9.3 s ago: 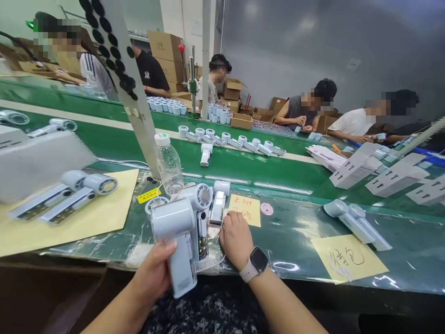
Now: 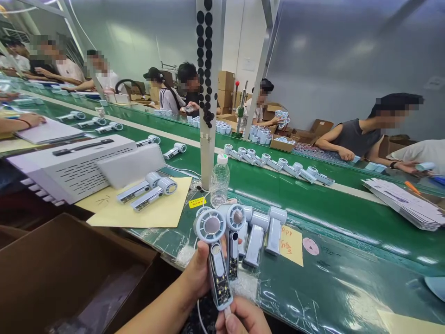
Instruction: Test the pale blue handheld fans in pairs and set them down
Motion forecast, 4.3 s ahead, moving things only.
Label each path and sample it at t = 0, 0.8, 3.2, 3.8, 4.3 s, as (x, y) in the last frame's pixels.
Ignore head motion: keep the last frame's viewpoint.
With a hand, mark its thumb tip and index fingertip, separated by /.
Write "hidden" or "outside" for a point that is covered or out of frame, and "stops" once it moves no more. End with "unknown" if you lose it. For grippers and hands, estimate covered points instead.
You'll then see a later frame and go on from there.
pale blue handheld fan: (215, 253) (215, 253) hidden (247, 256) (230, 245)
pale blue handheld fan: (234, 237) (235, 238) (192, 212) stops
white charging cable: hidden (216, 328) (206, 266) stops
translucent plastic bag: hidden hidden hidden (187, 196) (193, 209)

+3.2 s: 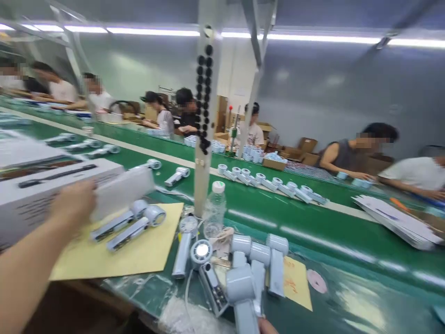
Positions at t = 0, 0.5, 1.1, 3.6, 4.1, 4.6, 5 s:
pale blue handheld fan: hidden (252, 306) (231, 290) hidden hidden hidden hidden
translucent plastic bag: hidden (183, 231) (190, 248) hidden hidden hidden hidden

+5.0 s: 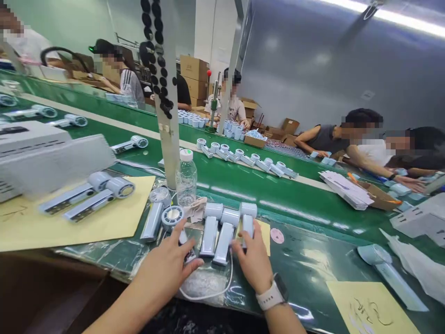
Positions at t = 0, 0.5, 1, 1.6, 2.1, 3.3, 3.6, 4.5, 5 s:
pale blue handheld fan: (177, 228) (190, 239) (203, 264) (181, 240) (176, 238) (204, 238) (210, 238) (204, 250) (205, 255)
pale blue handheld fan: (248, 223) (249, 231) (225, 256) (208, 226) (198, 224) (237, 225) (252, 253) (245, 265) (243, 275)
white charging cable: (207, 297) (207, 297) (207, 297) (189, 327) (175, 330) (181, 236) stops
left hand: (201, 257)/(196, 247) (201, 265)/(206, 236) (208, 255)/(211, 251) (164, 235)/(195, 237) (149, 245)/(189, 239) unknown
right hand: (236, 241)/(235, 236) (252, 255)/(247, 247) (226, 289)/(217, 269) (204, 300)/(204, 298) (197, 282)/(190, 302) (237, 278)/(237, 242) (249, 267)/(243, 250) (244, 279)/(234, 263) (244, 275)/(232, 268)

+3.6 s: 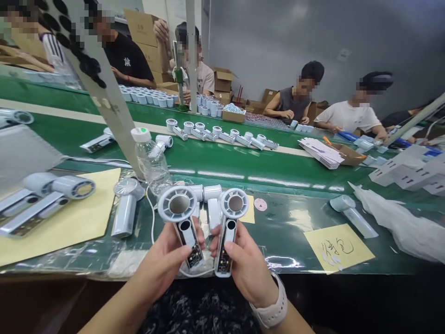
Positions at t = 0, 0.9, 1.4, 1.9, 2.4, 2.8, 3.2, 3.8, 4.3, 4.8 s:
pale blue handheld fan: (184, 224) (177, 237) (180, 242) (181, 241) (182, 236) (188, 239) (192, 253) (186, 254) (193, 248) (194, 245)
pale blue handheld fan: (229, 229) (222, 242) (222, 251) (226, 244) (229, 240) (228, 241) (226, 256) (232, 258) (242, 254) (250, 249)
left hand: (185, 236)/(197, 225) (186, 255)/(196, 229) (184, 252)/(193, 240) (187, 248)/(195, 238) (188, 248)/(197, 231) (197, 249)/(196, 233) (188, 243)/(193, 231) (197, 259)/(205, 240) (192, 241)/(201, 235) (194, 238)/(197, 224)
right hand: (223, 244)/(220, 228) (219, 256)/(210, 242) (221, 251)/(211, 247) (225, 243)/(216, 246) (230, 247)/(218, 247) (227, 246)/(221, 238) (236, 238)/(214, 245) (240, 234)/(224, 249) (251, 236)/(236, 238) (258, 226)/(227, 228)

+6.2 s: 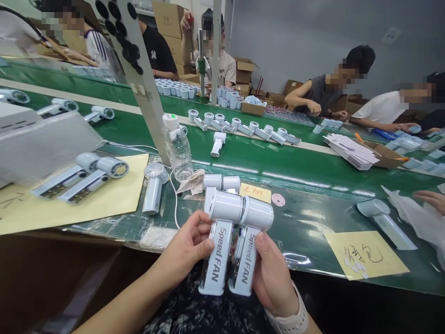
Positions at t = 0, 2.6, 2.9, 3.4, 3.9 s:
pale blue handheld fan: (220, 239) hidden (183, 218) (210, 234) (295, 199)
pale blue handheld fan: (249, 243) (321, 226) (270, 234) (233, 245) (309, 205)
right hand: (260, 230)/(245, 228) (294, 232)/(293, 224) (267, 231)/(263, 221) (232, 233)/(236, 211) (296, 217)/(318, 191)

